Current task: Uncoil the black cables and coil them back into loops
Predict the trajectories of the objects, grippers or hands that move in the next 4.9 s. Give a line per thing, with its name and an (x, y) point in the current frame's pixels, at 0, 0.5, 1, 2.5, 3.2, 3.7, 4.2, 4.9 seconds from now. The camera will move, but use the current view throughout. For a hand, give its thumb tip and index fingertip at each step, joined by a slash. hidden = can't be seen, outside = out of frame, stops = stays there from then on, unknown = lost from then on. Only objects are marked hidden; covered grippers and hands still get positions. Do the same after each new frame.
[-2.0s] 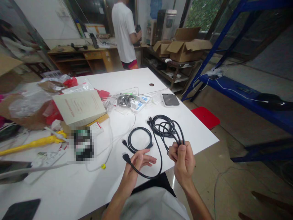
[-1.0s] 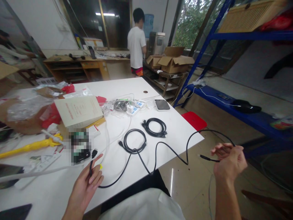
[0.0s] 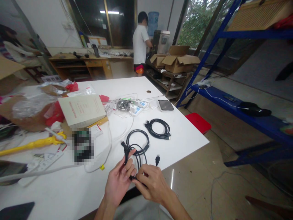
black cable: (138, 159) (139, 150) (137, 144) (138, 141) stops
black cable: (158, 128) (158, 128) (158, 128) (163, 128) (167, 125) (190, 93) (173, 104) (187, 142)
left hand: (126, 157)/(133, 151) (127, 144)/(135, 144) (129, 145)/(126, 137) (130, 144)/(131, 141) (129, 144)/(130, 142) (128, 146)/(129, 143) (136, 144)/(139, 136) (100, 144)/(107, 137)
right hand: (134, 182)/(136, 181) (147, 160)/(145, 161) (145, 153)/(144, 149) (160, 137)/(162, 136) (165, 129)/(163, 132) (216, 91)/(203, 101) (223, 104)/(203, 112) (274, 160)/(244, 153)

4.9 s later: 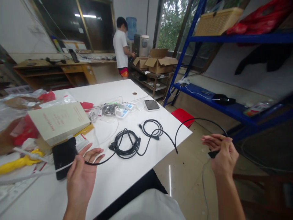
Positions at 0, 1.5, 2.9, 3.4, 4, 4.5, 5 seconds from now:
black cable: (167, 136) (126, 142) (129, 143) (128, 144) (127, 146) (134, 142) (135, 143)
plain white cable: (34, 176) (34, 176) (34, 176) (44, 181) (52, 186) (39, 211) (81, 198)
left hand: (81, 154)/(91, 145) (121, 143)/(121, 141) unknown
right hand: (231, 138)/(214, 137) (124, 163)/(126, 154) (131, 154)/(131, 152) (131, 154)/(131, 152) (124, 172)/(127, 153) (134, 156)/(137, 148) (153, 140)/(157, 138)

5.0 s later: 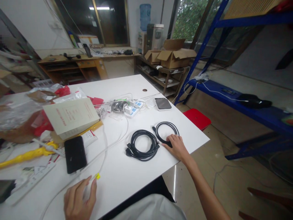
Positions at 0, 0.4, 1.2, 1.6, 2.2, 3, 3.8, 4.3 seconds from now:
black cable: (166, 133) (178, 137) (189, 151) (187, 157) (185, 141) (131, 156) (139, 141) (143, 144)
left hand: (95, 182)/(91, 178) (128, 173)/(132, 169) (167, 166)/(162, 174) (165, 168)/(166, 172) (105, 176)/(111, 170) (120, 168)/(127, 162) (128, 153)/(132, 150) unknown
right hand: (163, 144)/(167, 141) (172, 143)/(174, 144) (202, 160)/(197, 164) (207, 167)/(197, 168) outside/(269, 174) (133, 178)/(126, 172) (135, 160)/(139, 157) (133, 159)/(136, 151)

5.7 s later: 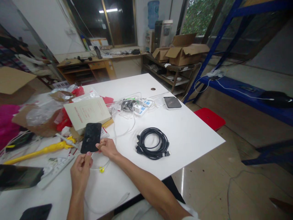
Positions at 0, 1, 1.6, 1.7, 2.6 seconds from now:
white cable with yellow tag: (102, 170) (95, 164) (98, 167) (104, 167) (100, 161)
plain white cable: (103, 213) (103, 213) (103, 213) (103, 213) (115, 212)
left hand: (91, 153)/(91, 158) (89, 153)/(88, 152) (86, 154)/(82, 150) (89, 161)/(87, 156) (102, 164)/(99, 159)
right hand: (95, 145)/(99, 148) (96, 140)/(100, 138) (101, 144)/(103, 143) (101, 144)/(103, 142) (122, 184)/(127, 173)

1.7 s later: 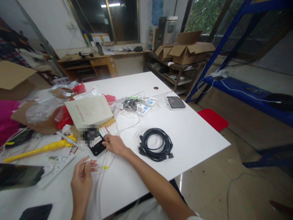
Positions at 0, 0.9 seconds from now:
white cable with yellow tag: (105, 167) (102, 162)
plain white cable: (100, 205) (120, 219)
left hand: (91, 161)/(88, 156) (104, 165)/(100, 159)
right hand: (102, 144)/(104, 142) (125, 186)/(129, 175)

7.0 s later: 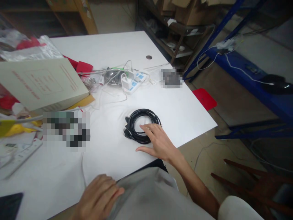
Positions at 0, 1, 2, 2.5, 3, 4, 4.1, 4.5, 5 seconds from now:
black cable: (143, 125) (170, 117) (291, 54) (143, 141) (147, 136) (131, 154) (129, 153) (133, 136) (139, 126)
left hand: (111, 191)/(115, 189) (81, 184)/(84, 178) (131, 152)/(133, 143) (130, 142)/(132, 124) (94, 161)/(105, 140) (117, 152)/(125, 140) (118, 152)/(125, 139) (115, 139)/(122, 141) (120, 144)/(108, 137)
right hand: (138, 150)/(139, 125) (161, 132)/(165, 127) unknown

